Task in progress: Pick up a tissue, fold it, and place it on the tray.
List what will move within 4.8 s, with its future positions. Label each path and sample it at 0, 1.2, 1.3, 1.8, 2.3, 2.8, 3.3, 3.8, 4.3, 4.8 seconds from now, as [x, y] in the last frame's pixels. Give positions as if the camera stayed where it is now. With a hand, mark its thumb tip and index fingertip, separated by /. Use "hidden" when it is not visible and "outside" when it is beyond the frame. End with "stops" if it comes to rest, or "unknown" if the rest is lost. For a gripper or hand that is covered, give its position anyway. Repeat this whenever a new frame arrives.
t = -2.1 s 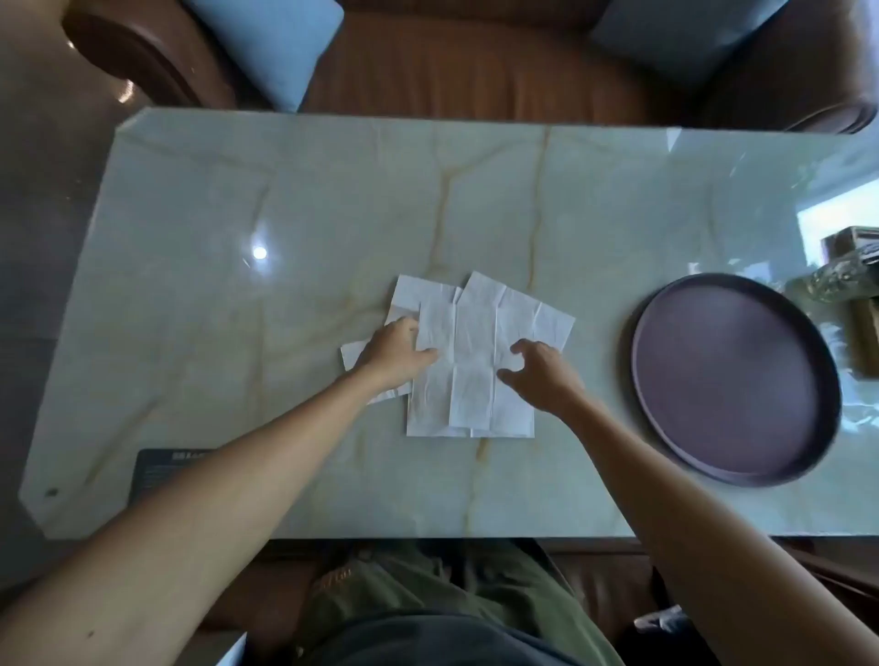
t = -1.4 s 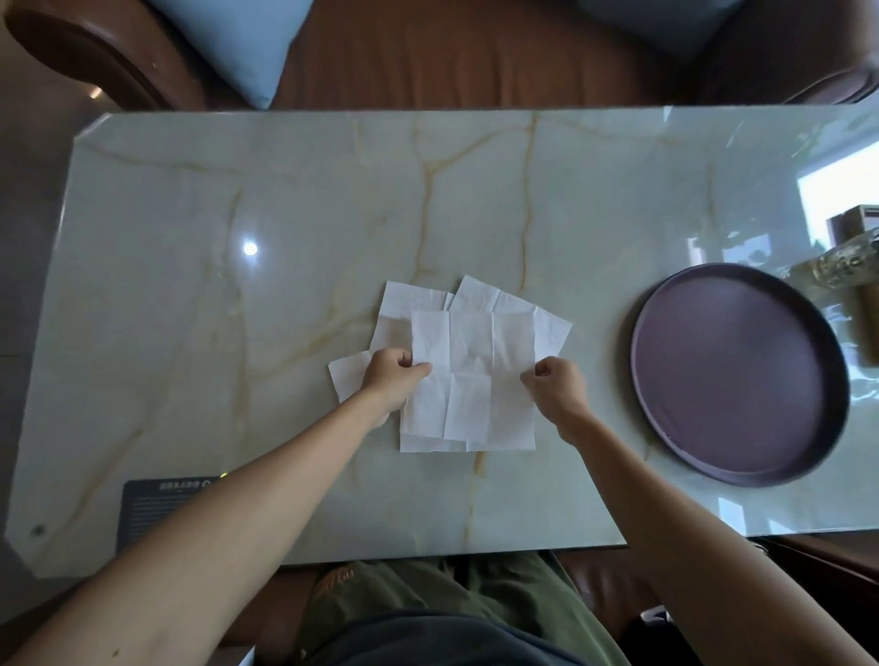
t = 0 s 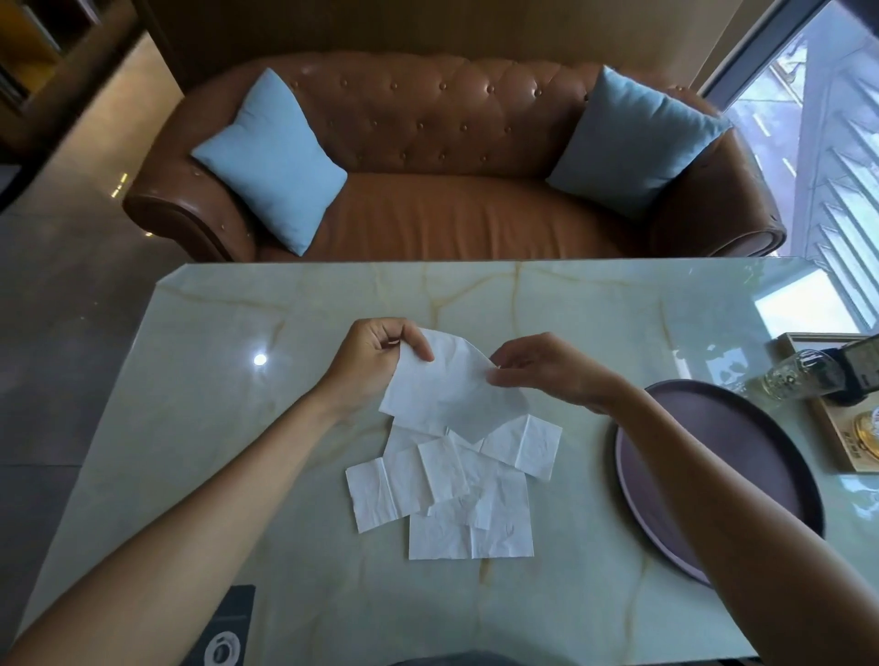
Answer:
white paper tissue: [450, 387] [479, 377] [470, 383] [501, 393] [501, 380] [475, 387] [483, 384] [479, 405] [460, 439] [479, 460]
left hand: [399, 352]/[429, 358] [419, 366]/[412, 379] [405, 374]/[397, 383] [488, 360]/[490, 380] [465, 343]/[494, 349] [452, 331]/[440, 369] [481, 388]/[469, 338] [456, 396]/[463, 385] [447, 419]/[461, 416] [480, 427]/[483, 439]
right hand: [487, 374]/[486, 375] [525, 335]/[525, 343] [517, 337]/[518, 346] [503, 357]/[514, 369] [517, 358]/[520, 371] [537, 344]/[527, 364] [511, 370]/[520, 332] [496, 397]/[493, 380] [477, 426]/[478, 426] [494, 434]/[494, 444]

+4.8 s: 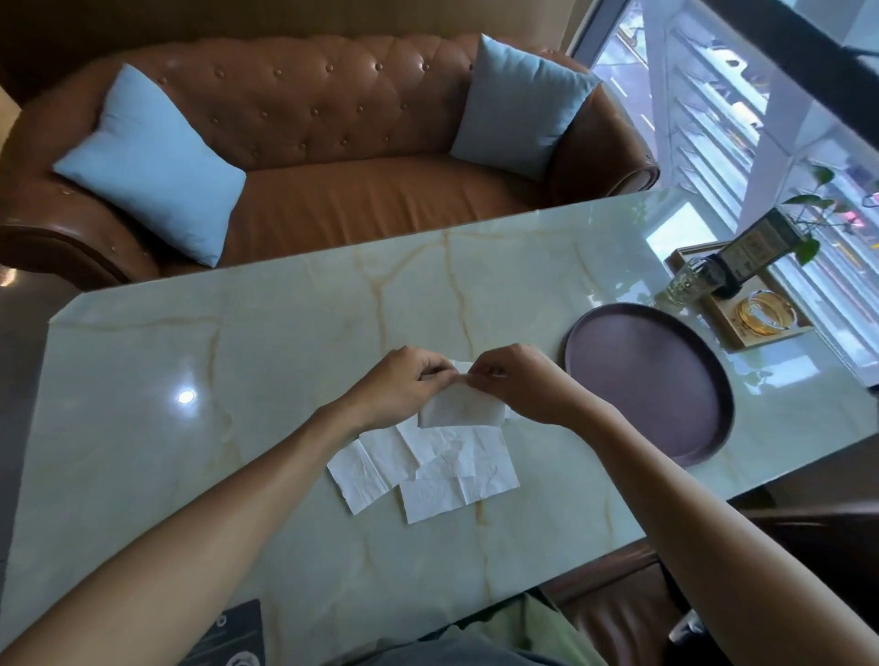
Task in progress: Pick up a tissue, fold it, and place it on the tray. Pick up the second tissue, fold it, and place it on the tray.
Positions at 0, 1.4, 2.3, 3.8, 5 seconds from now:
white paper tissue: [463, 398] [649, 381] [648, 390] stops
white paper tissue: [476, 391] [476, 391] [476, 391] [489, 355] [495, 322]
left hand: [458, 370]/[461, 382] [620, 375]/[619, 377] [510, 369]/[497, 366] [476, 345]/[470, 352] [487, 310]/[485, 312]
right hand: [470, 375]/[471, 385] [664, 396]/[662, 402] [563, 368]/[563, 364] [514, 340]/[504, 339] [517, 301]/[514, 309]

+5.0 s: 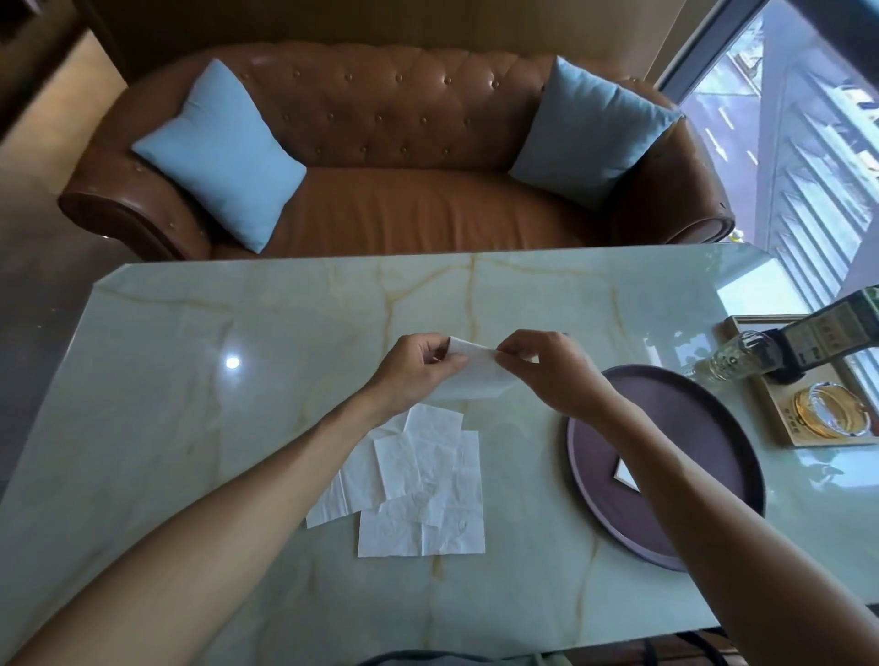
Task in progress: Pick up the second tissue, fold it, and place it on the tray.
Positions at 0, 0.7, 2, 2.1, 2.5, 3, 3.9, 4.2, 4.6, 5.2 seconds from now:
white paper tissue: [475, 371] [472, 375] [486, 392] [489, 391] [509, 392] [568, 414] [665, 456] [660, 471] stops
left hand: [466, 357]/[466, 358] [462, 349]/[461, 359] [456, 379]/[469, 373] [459, 375]/[474, 371] [480, 354]/[488, 347] [572, 384]/[568, 386] [644, 446]/[634, 436] [634, 463]/[635, 459] [627, 466]/[621, 460] [591, 442]/[585, 436]
right hand: [501, 354]/[498, 361] [545, 354]/[542, 354] [530, 378]/[508, 369] [536, 361]/[510, 360] [526, 370]/[521, 367] [579, 387]/[575, 392] [679, 473]/[669, 471] [677, 488]/[675, 492] [680, 488]/[680, 505] [684, 468]/[684, 475]

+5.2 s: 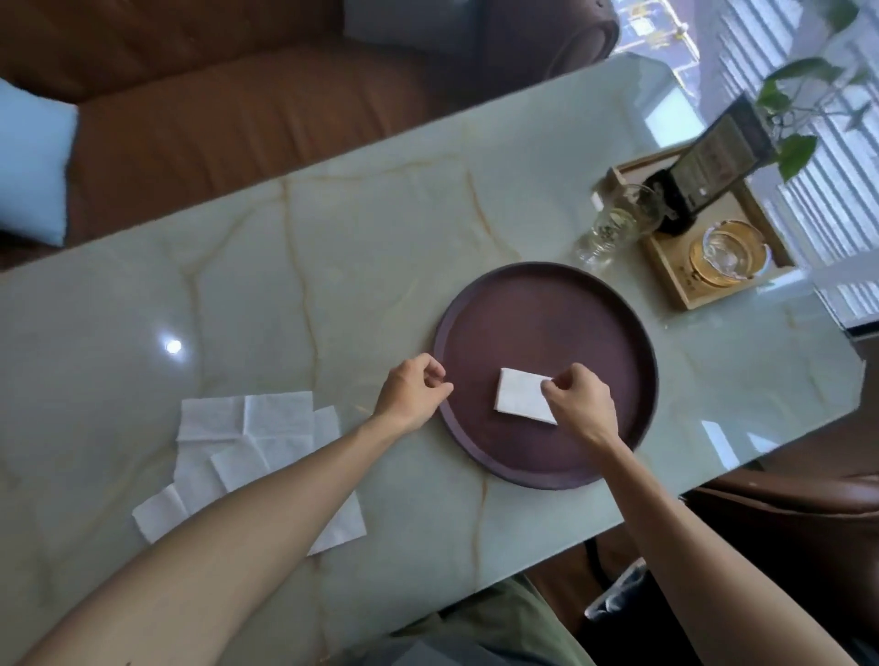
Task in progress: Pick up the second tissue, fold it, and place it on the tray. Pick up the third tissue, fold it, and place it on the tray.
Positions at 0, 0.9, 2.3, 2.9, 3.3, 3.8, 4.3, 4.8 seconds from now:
white paper tissue: [244, 437] [237, 448] [225, 425] [256, 496] [236, 514] [229, 505] [172, 482] [145, 485]
left hand: [448, 384]/[441, 378] [187, 444]/[158, 432] [164, 396]/[169, 367] [236, 448]/[238, 423] [198, 461]/[197, 377] [187, 471]/[186, 475] [132, 440]/[131, 445] [80, 453]/[81, 467]
right hand: [552, 383]/[554, 390] [280, 437]/[312, 416] [247, 351]/[302, 358] [283, 481]/[299, 480] [266, 478]/[261, 482] [278, 459]/[284, 462] [267, 428]/[278, 431] [246, 410]/[253, 413]

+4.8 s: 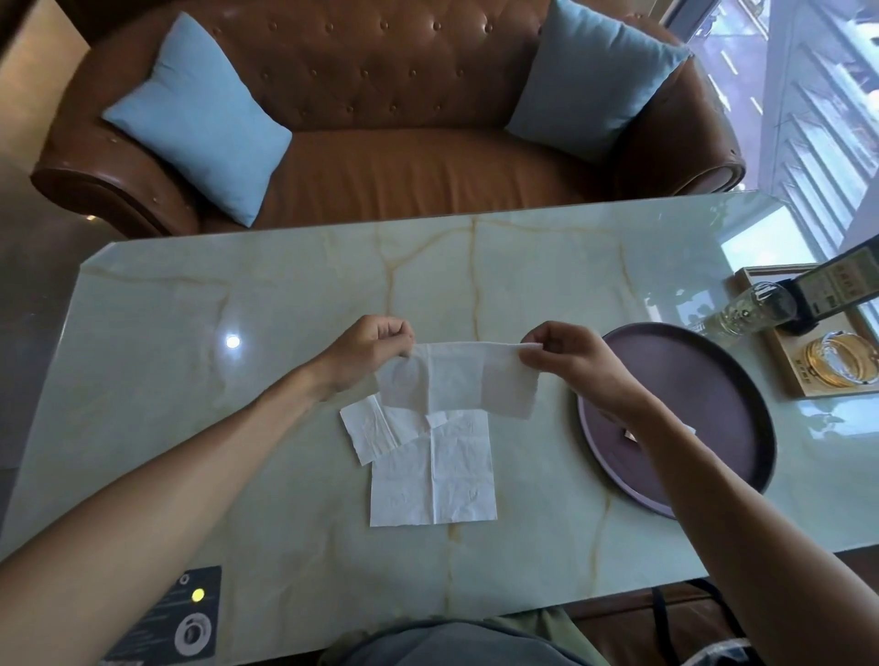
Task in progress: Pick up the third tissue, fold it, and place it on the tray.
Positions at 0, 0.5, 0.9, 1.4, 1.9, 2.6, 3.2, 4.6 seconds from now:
white paper tissue: [457, 380] [470, 409] [467, 404] [459, 387] [484, 378] [502, 362] [501, 357] [544, 385]
left hand: [412, 348]/[408, 358] [464, 391]/[449, 407] [441, 374]/[411, 382] [420, 371]/[386, 377] [473, 394]/[471, 316] [480, 335]/[505, 337] [493, 315]/[495, 331] [527, 374]/[528, 378]
right hand: [524, 352]/[525, 357] [501, 390]/[491, 353] [478, 374]/[483, 384] [508, 353]/[508, 362] [504, 360]/[503, 370] [521, 347]/[523, 357] [534, 331]/[534, 346] [552, 375]/[554, 382]

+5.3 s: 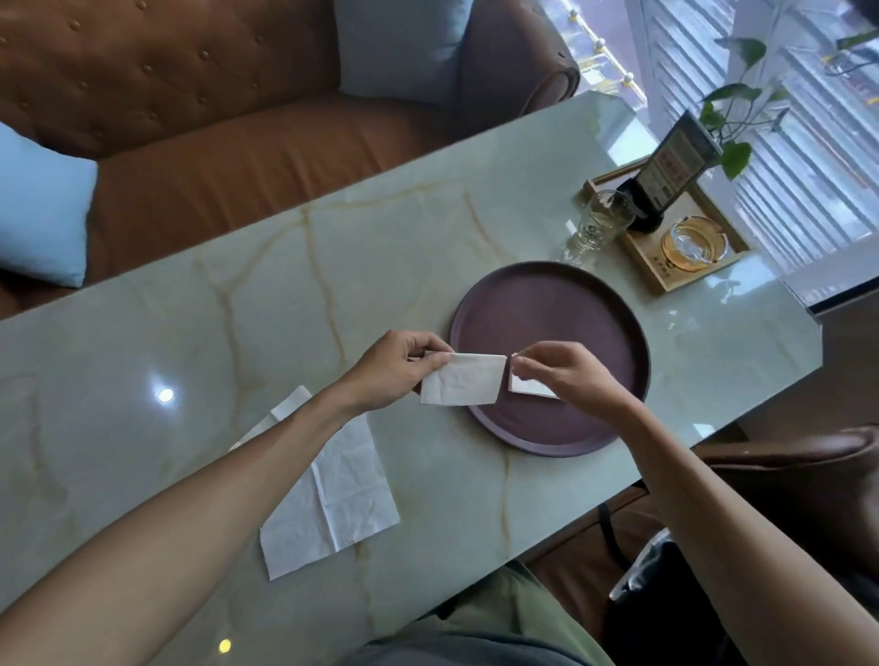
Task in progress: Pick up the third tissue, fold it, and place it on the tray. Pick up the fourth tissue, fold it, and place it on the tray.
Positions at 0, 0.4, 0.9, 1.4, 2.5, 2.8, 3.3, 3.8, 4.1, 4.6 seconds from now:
white paper tissue: [463, 379] [525, 382] [544, 375] [545, 379] [550, 372] stops
white paper tissue: [323, 494] [323, 494] [323, 494] [323, 494] [323, 494] [323, 494] [323, 494] [339, 484] [357, 485] [367, 488]
left hand: [446, 356]/[451, 363] [508, 371]/[509, 361] [519, 371]/[518, 363] [535, 395]/[536, 338] [381, 396]/[362, 376] [310, 456]/[284, 442] [278, 502]/[267, 469] [247, 490]/[222, 477] [304, 466]/[282, 448] [324, 470]/[305, 465]
right hand: [515, 362]/[513, 370] [547, 384]/[538, 387] [570, 376]/[571, 384] [558, 401]/[568, 350] [426, 390]/[431, 372] [365, 442]/[381, 417] [314, 519]/[343, 517] [355, 523]/[357, 482] [405, 499]/[422, 466] [400, 497]/[403, 507]

